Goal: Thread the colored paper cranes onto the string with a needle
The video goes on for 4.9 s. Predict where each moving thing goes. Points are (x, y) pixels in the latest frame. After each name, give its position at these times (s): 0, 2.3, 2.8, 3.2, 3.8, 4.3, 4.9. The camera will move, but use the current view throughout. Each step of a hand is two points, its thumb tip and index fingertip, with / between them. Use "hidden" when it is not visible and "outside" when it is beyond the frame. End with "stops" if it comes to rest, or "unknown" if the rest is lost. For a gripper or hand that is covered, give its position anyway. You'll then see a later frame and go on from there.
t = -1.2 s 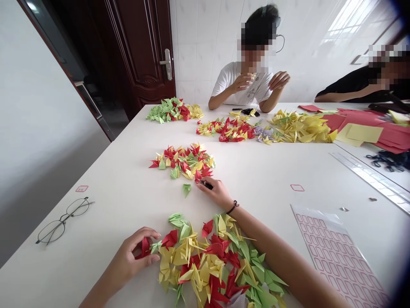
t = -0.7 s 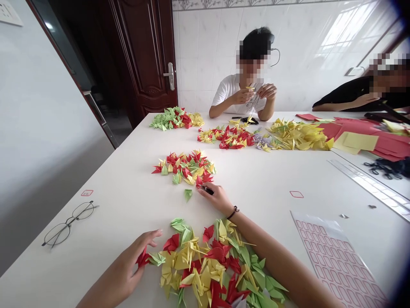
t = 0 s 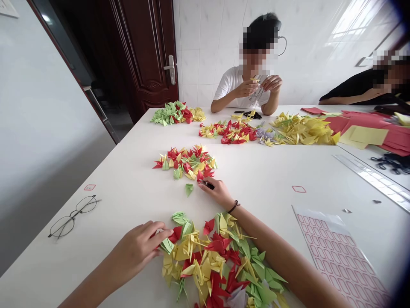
red paper crane: hidden hidden (192, 176) (199, 185) (199, 185) (203, 177) (201, 181)
right hand: (199, 184)/(202, 185) (200, 184)/(202, 186) (210, 173)/(209, 179) (209, 175)/(209, 180) (203, 190)/(200, 187) (207, 183)/(206, 182) (204, 188)/(202, 187)

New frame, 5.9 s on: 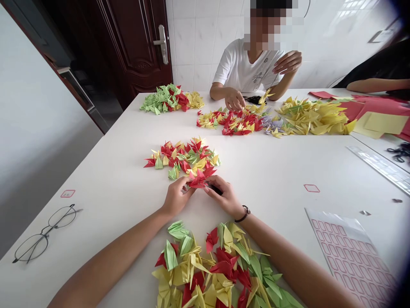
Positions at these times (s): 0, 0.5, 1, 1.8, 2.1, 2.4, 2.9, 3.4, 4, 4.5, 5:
red paper crane: (198, 180) (198, 183) (198, 186) (199, 186) (198, 185) (198, 185) (197, 184) (196, 181) (190, 183) (196, 186) (194, 182)
right hand: (204, 188)/(203, 183) (202, 190)/(201, 187) (202, 190)/(201, 188) (202, 189)/(202, 190) (202, 189)/(204, 191) (202, 189)/(204, 192) (203, 189)/(203, 187) (203, 187)/(204, 185) (199, 195)/(201, 187) (199, 194)/(202, 191) (200, 192)/(200, 188)

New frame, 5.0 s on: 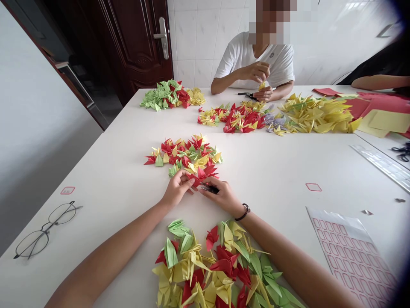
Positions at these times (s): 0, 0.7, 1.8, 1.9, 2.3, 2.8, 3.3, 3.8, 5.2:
left hand: (196, 179)/(191, 178) (198, 181)/(197, 180) (199, 183)/(198, 181) stops

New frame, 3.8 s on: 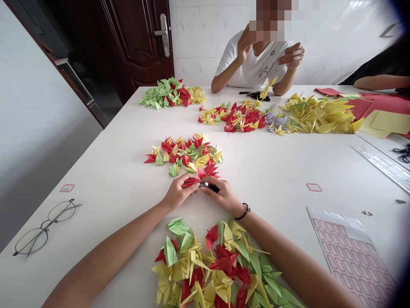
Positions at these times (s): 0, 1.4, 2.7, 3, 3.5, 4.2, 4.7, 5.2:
red paper crane: (191, 182) (191, 182) (190, 182) (190, 180) (190, 179) (195, 185) (199, 180) (199, 177)
left hand: (200, 184)/(199, 181) (200, 184)/(200, 181) (199, 183)/(198, 180) (198, 182)/(197, 180) (197, 181)/(191, 178) (201, 191)/(200, 184) (202, 187)/(200, 176) (200, 183)/(196, 179)

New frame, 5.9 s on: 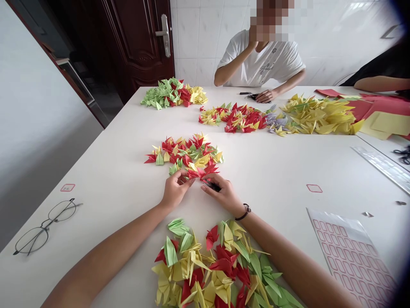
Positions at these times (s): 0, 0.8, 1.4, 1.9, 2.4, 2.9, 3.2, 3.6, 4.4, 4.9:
red paper crane: (196, 175) (194, 178) (197, 180) (198, 181) (199, 181) (199, 181) (199, 181) (199, 180) (199, 182) (199, 184)
left hand: (196, 179)/(191, 178) (194, 180)/(193, 178) (194, 183)/(197, 181) (195, 184)/(197, 182) stops

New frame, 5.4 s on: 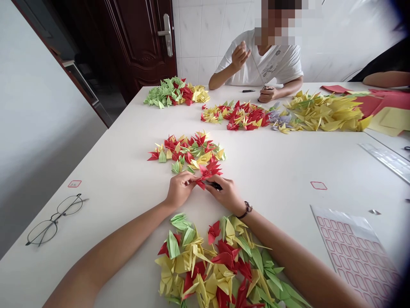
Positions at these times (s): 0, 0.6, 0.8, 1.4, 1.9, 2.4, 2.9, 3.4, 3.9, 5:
red paper crane: (201, 181) (202, 182) (203, 181) (205, 180) (208, 185) (208, 187) (211, 195) (214, 206) (214, 204) (216, 203)
small black thread snips: (215, 185) (215, 185) (215, 185) (226, 185) (230, 188) (226, 191) (230, 198) (235, 210) (235, 208) (239, 210)
left hand: (201, 179)/(201, 181) (201, 180)/(201, 181) (199, 180)/(200, 181) (200, 179)/(202, 179) (201, 182)/(206, 184) (201, 185)/(205, 187) (202, 190)/(207, 193) (206, 198)/(215, 201) (207, 201)/(212, 203) (207, 200)/(212, 204)
right hand: (205, 185)/(205, 184) (206, 185)/(205, 183) (206, 184)/(205, 183) (211, 184)/(214, 182) (215, 187)/(216, 186) (218, 189)/(216, 189) (221, 197)/(219, 198) (225, 208)/(223, 211) stops

